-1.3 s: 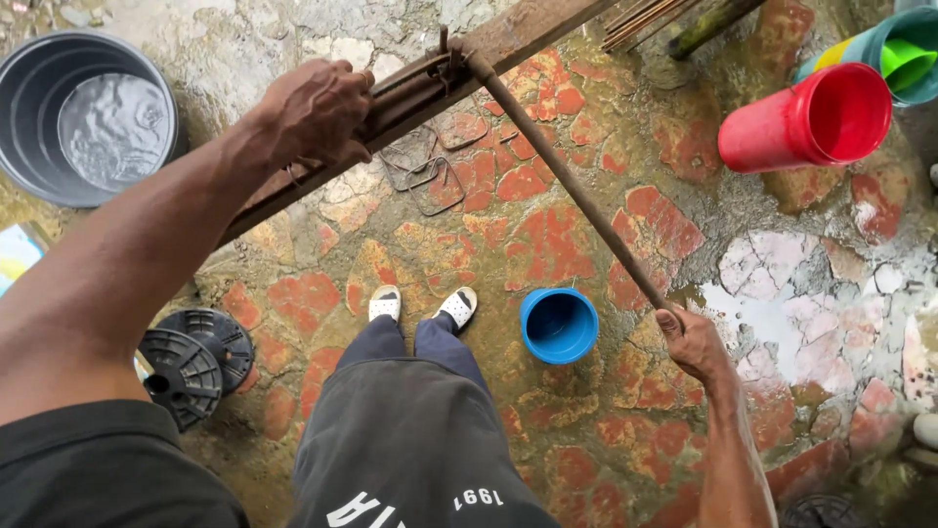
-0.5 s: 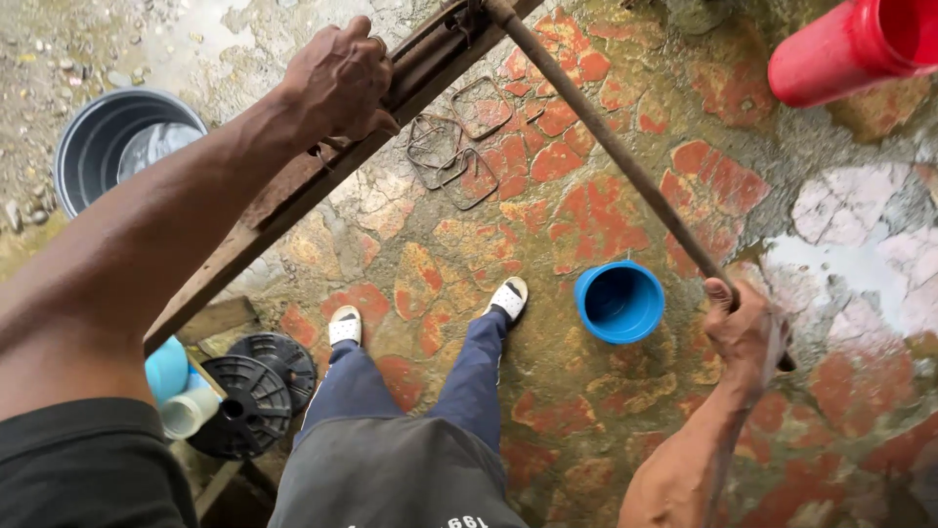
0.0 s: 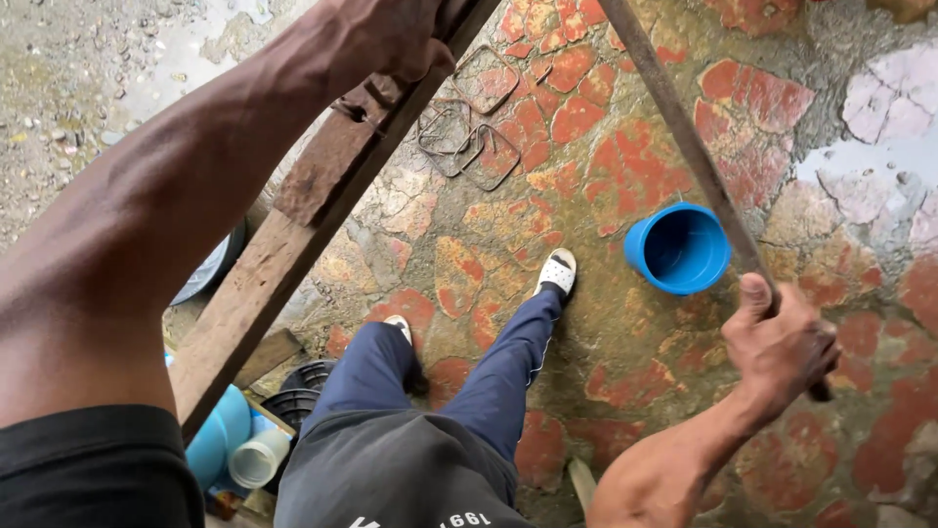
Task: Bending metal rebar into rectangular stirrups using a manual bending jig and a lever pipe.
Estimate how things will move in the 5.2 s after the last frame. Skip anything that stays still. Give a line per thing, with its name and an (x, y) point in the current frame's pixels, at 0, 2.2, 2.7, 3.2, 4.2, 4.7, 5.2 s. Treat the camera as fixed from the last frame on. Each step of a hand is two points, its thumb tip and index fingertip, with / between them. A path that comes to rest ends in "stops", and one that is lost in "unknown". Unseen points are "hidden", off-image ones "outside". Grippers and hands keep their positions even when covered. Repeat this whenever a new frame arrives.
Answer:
long metal lever pipe: (701, 164) hidden hidden (733, 211) (809, 16) outside outside
bent rebar piece with hooked end: hidden outside outside outside outside outside (420, 8)
left hand: (457, 64)/(435, 32) (416, 48)/(416, 32) (412, 47)/(409, 32) outside (446, 73)/(450, 73) (332, 9)/outside (476, 75)/(479, 47)

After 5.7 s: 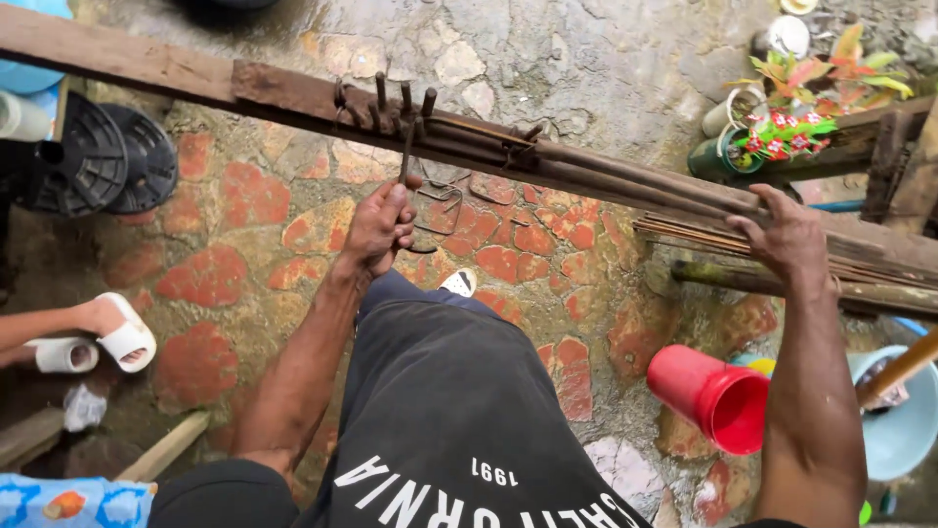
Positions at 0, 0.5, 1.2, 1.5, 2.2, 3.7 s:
bent rebar piece with hooked end: (418, 120) (408, 117) (403, 112) (400, 121) (405, 121) (383, 154)
left hand: (404, 185)/(419, 183) (402, 177)/(416, 181) (395, 174)/(412, 179) (394, 174)/(411, 179) (399, 175)/(414, 176) (386, 173)/(401, 181)
right hand: (739, 221)/(758, 188) (816, 231)/(847, 219) (807, 245)/(845, 249) (802, 238)/(849, 254) (810, 237)/(841, 250) (810, 253)/(817, 259)

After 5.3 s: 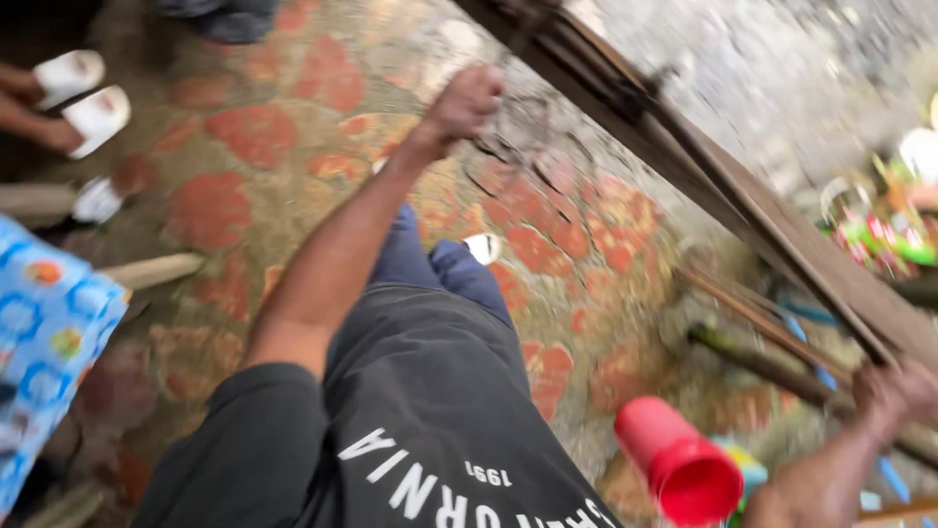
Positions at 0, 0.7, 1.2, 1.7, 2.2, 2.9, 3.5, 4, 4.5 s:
long metal lever pipe: hidden (770, 242) (756, 244) (735, 273) (711, 304) (601, 318) (573, 326) (572, 325) (530, 352)
bent rebar piece with hooked end: (520, 37) (509, 38) (510, 30) outside (548, 19) (572, 31) (556, 28) (558, 23) (560, 54)
left hand: (500, 98)/(504, 98) (492, 64)/(489, 90) (504, 61)/(499, 88) (517, 47)/(517, 71) (511, 50)/(510, 72) (516, 79)/(511, 96) (512, 76)/(511, 99) (511, 69)/(510, 94) (528, 89)/(524, 102)

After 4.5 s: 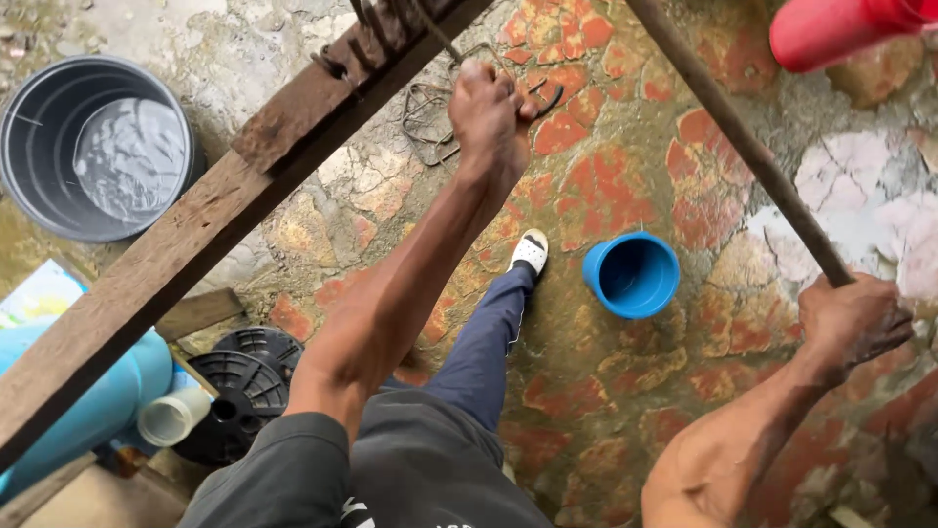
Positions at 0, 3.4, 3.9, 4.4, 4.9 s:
long metal lever pipe: (740, 139) hidden hidden hidden (730, 234)
bent rebar piece with hooked end: (437, 29) hidden hidden (426, 53) (473, 96)
left hand: (480, 67)/(497, 73) (509, 184)/(516, 190) (501, 185)/(502, 175) (460, 122)/(500, 130) (463, 93)/(497, 135)

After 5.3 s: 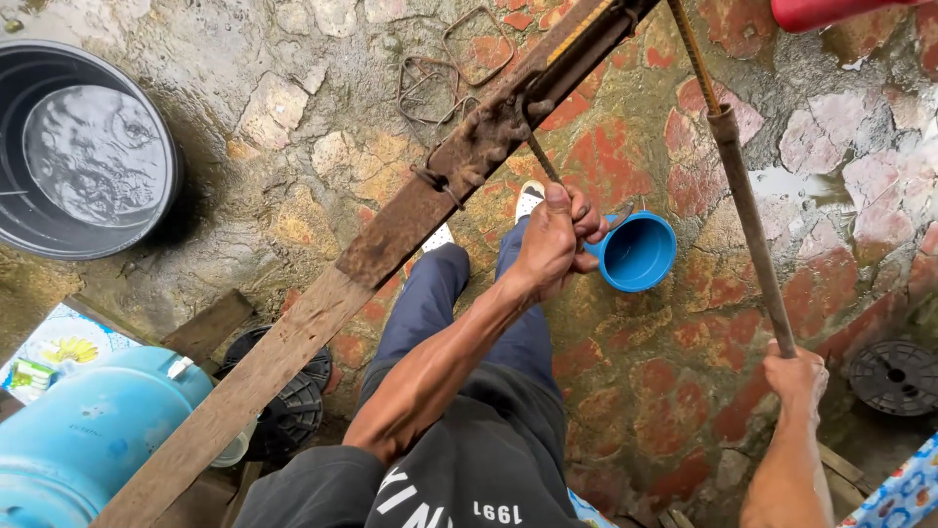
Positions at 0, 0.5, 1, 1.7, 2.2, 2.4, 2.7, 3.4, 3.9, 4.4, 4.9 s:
long metal lever pipe: (755, 235) (720, 231) (707, 220) (736, 238) (746, 227) (772, 219) (839, 226) outside outside outside outside
bent rebar piece with hooked end: (525, 125) (482, 135) (452, 112) (506, 146) (499, 137) (510, 131) (527, 144) (558, 138) (564, 142) (525, 156) (507, 148)
left hand: (554, 184)/(574, 216) (541, 187)/(572, 209) (491, 240)/(494, 234) (473, 343)/(484, 350) (484, 288)/(489, 293) (515, 224)/(510, 213) (530, 161)/(531, 150) (588, 188)/(622, 182) (597, 195)/(609, 177) (592, 195)/(593, 174) (562, 183)/(565, 164)
right hand: (769, 343)/(775, 360) (765, 325)/(777, 350) (749, 325)/(760, 334) (789, 298)/(758, 311) (781, 270)/(764, 293) (799, 279)/(796, 298) (861, 289)/(862, 303) outside outside outside outside

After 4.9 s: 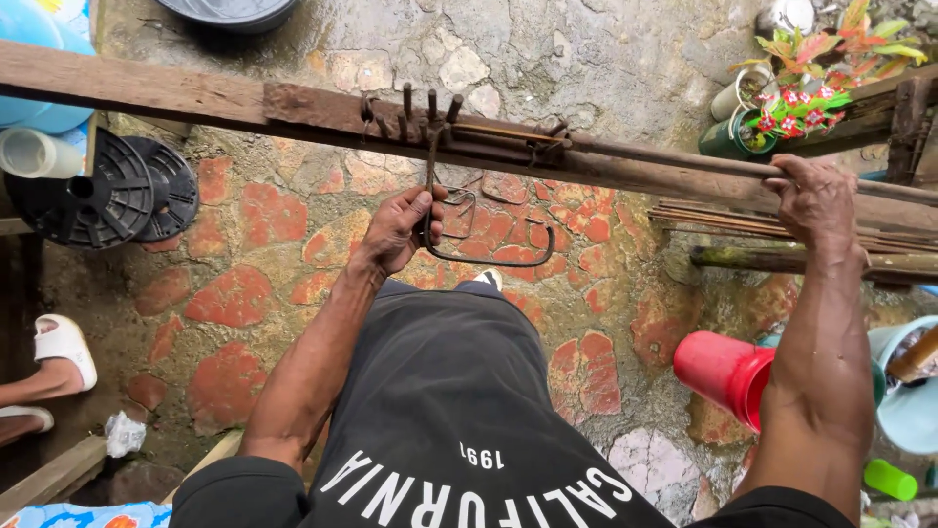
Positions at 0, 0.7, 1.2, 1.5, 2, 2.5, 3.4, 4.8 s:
long metal lever pipe: (733, 167) (718, 169) (710, 169) (712, 171) (720, 170) (720, 171) (711, 165) (698, 167)
left hand: (429, 196)/(443, 196) (440, 184)/(452, 190) (446, 185)/(458, 192) (441, 184)/(455, 191) stops
right hand: (771, 179)/(768, 165) (762, 183)/(766, 173) (767, 193)/(789, 176) (844, 204)/(891, 192) (858, 213)/(907, 217) (864, 211)/(890, 215) (861, 217)/(877, 225) (859, 216)/(874, 227)

